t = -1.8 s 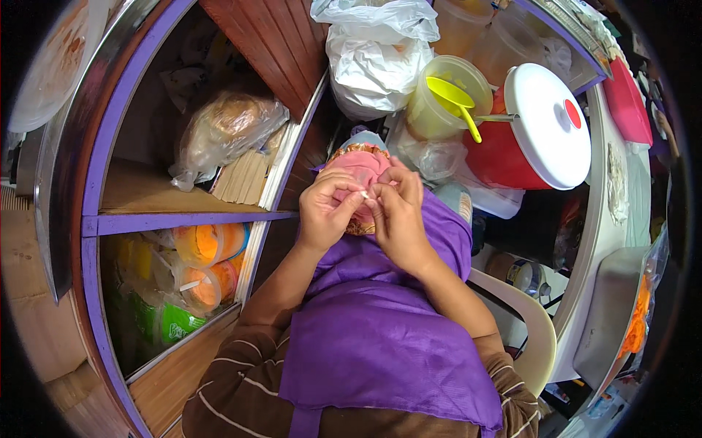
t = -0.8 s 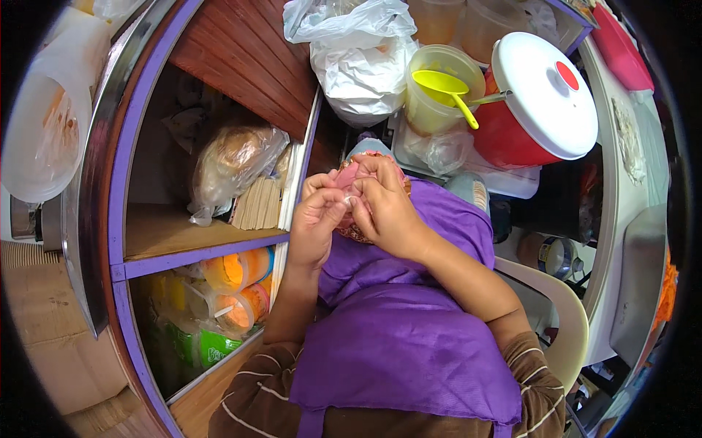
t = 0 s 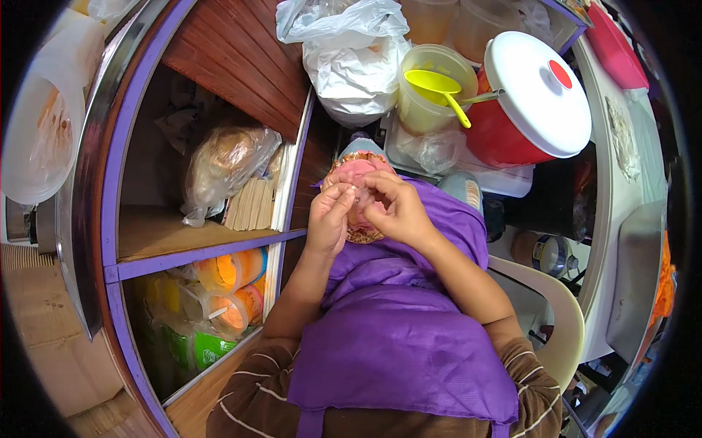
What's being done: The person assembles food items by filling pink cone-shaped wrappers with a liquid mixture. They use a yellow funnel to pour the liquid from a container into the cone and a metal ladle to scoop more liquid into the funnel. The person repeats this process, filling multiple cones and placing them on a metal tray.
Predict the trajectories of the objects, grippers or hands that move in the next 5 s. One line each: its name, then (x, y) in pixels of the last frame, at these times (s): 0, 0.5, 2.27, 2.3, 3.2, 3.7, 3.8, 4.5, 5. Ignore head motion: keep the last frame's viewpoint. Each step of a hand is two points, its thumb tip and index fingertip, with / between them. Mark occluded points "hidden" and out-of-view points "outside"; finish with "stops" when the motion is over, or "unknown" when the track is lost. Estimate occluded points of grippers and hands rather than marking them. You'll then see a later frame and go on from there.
small clear plastic sauce pouch: (360, 197) (348, 198) (56, 244) (16, 232) (46, 103) (75, 85) hidden hidden hidden
left hand: (349, 191)/(357, 191) (343, 193)/(342, 194) (50, 254)/(38, 241) unknown
right hand: (361, 199)/(359, 184) (357, 201)/(356, 195) (483, 241)/(492, 206) (489, 232)/(496, 201) (432, 210)/(427, 203) (422, 205)/(417, 199) (416, 205)/(410, 199) (382, 173)/(375, 158) (369, 196)/(369, 187)

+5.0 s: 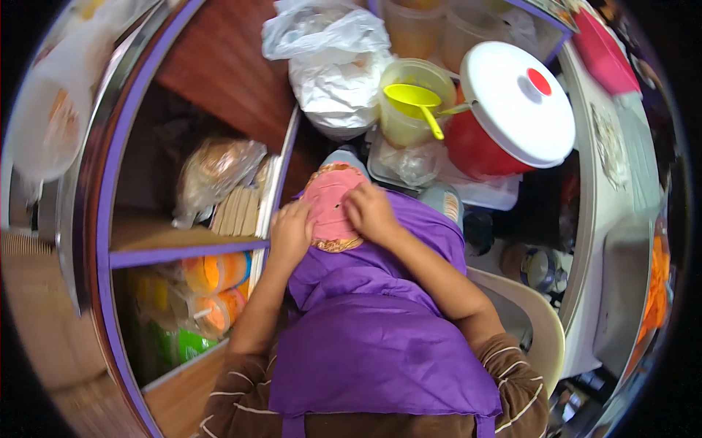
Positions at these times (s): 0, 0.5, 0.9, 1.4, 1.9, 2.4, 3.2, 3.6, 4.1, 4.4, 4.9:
small clear plastic sauce pouch: hidden hidden hidden (426, 165) (426, 166) (428, 191) (433, 191) (422, 190) (419, 190) (412, 174) (380, 139)
left hand: (316, 225)/(309, 205) (326, 225)/(314, 223) (325, 222)/(321, 202) (418, 178)/(424, 182) (404, 150)/(412, 151) (410, 152)/(423, 154) (429, 197)/(435, 187) (420, 193)/(425, 178) (412, 184)/(418, 167) (405, 181)/(412, 170) (369, 129)/(365, 126)
right hand: (346, 207)/(347, 197) (369, 194)/(375, 193) (421, 164)/(420, 161) (436, 159)/(437, 150) (445, 166)/(445, 156) (438, 218)/(441, 206) (436, 176)/(453, 143) (423, 174)/(437, 140) (416, 172)/(432, 133) (405, 164)/(416, 128) (428, 125)/(437, 125)

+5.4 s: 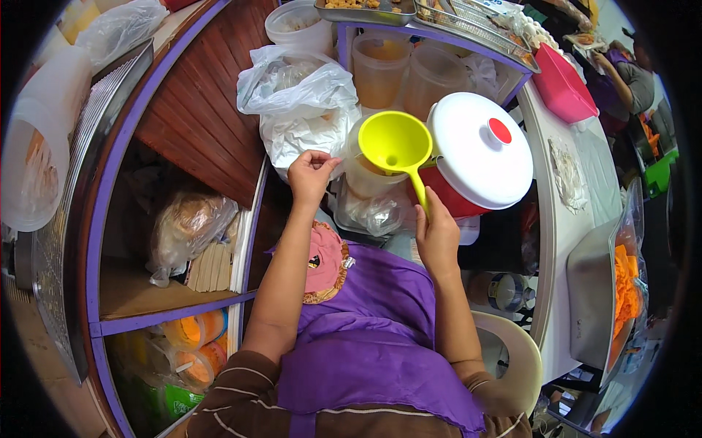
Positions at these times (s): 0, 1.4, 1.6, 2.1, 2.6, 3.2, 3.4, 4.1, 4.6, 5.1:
small clear plastic sauce pouch: (344, 168) (362, 161) (362, 161) (362, 159) (363, 160) (364, 161) (364, 160) (365, 174) (335, 188) (299, 181)
yellow plastic funnel with handle: (395, 143) (404, 112) (404, 113) (406, 115) (416, 111) (409, 114) (411, 117) (402, 126) (329, 137) (233, 138)
metal ladle: (427, 164) (427, 164) (427, 164) (427, 164) (427, 164) (427, 164) (427, 164) (427, 164) (427, 164) (393, 151)
left hand: (337, 160)/(329, 158) (354, 152)/(343, 152) (353, 154)/(342, 154) (355, 152)/(345, 153) (357, 155)/(355, 152) (357, 158)/(353, 154) (358, 157)/(353, 153) (363, 169)/(358, 154) (326, 178)/(329, 172) (270, 172)/(271, 165)
right hand: (419, 209)/(429, 190) (440, 209)/(448, 187) unknown

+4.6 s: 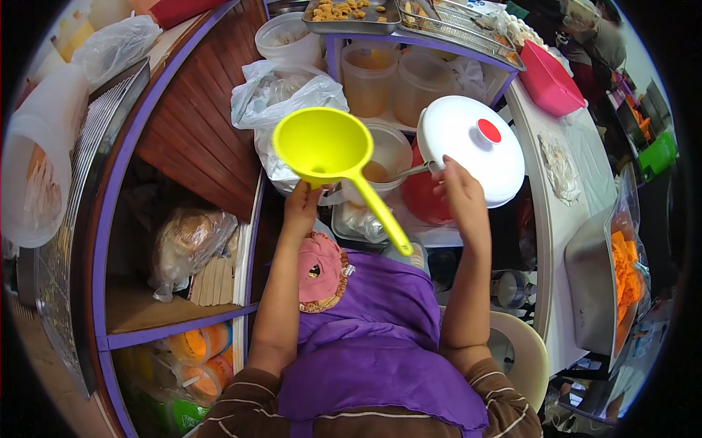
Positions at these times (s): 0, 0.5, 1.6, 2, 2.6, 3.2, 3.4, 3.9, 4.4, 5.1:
small clear plastic sauce pouch: (331, 197) (296, 193) (314, 188) hidden hidden (330, 175) (325, 171) (314, 161) (311, 144) (334, 167)
yellow plastic funnel with handle: (324, 148) (232, 151) (272, 141) (302, 137) (327, 125) (299, 95) (295, 85) (283, 64) (275, 28) (369, 48)
metal ladle: (412, 171) (387, 157) (412, 174) (446, 156) (452, 111) (485, 112) (503, 110) (520, 94) (403, 167) (436, 181)
left hand: (322, 188)/(325, 182) (267, 184)/(268, 178) (293, 179)/(297, 170) (315, 174)/(320, 167) (327, 159)/(333, 153) (315, 139)/(323, 138) (308, 130)/(315, 128) (292, 115)/(301, 114) (287, 89)/(293, 85) (329, 116)/(329, 111)
right hand: (445, 170)/(442, 158) (386, 148)/(392, 146) (439, 163)/(436, 166) (500, 153)/(491, 152) (529, 110)/(515, 107) (539, 116)/(531, 105) (552, 117)/(544, 105) (600, 144)/(591, 133) (415, 155)/(421, 157) (479, 102)/(453, 105)

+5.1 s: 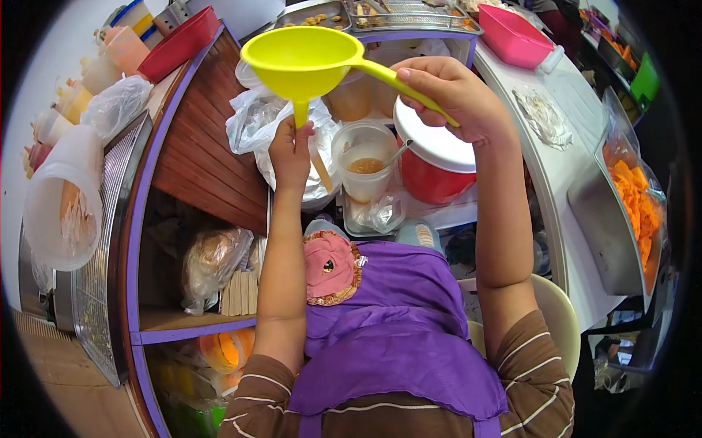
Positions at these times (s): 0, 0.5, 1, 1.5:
small clear plastic sauce pouch: (319, 166) (290, 170) (310, 173) (315, 182)
yellow plastic funnel with handle: (303, 61) (354, 131) (354, 143) (355, 164)
left hand: (304, 124)/(304, 121) (272, 128)/(274, 126) (292, 118)/(293, 111) (300, 147)/(318, 134)
right hand: (400, 71)/(386, 82) (377, 159)/(377, 163) (305, 143)/(304, 131) (277, 131)/(274, 132)

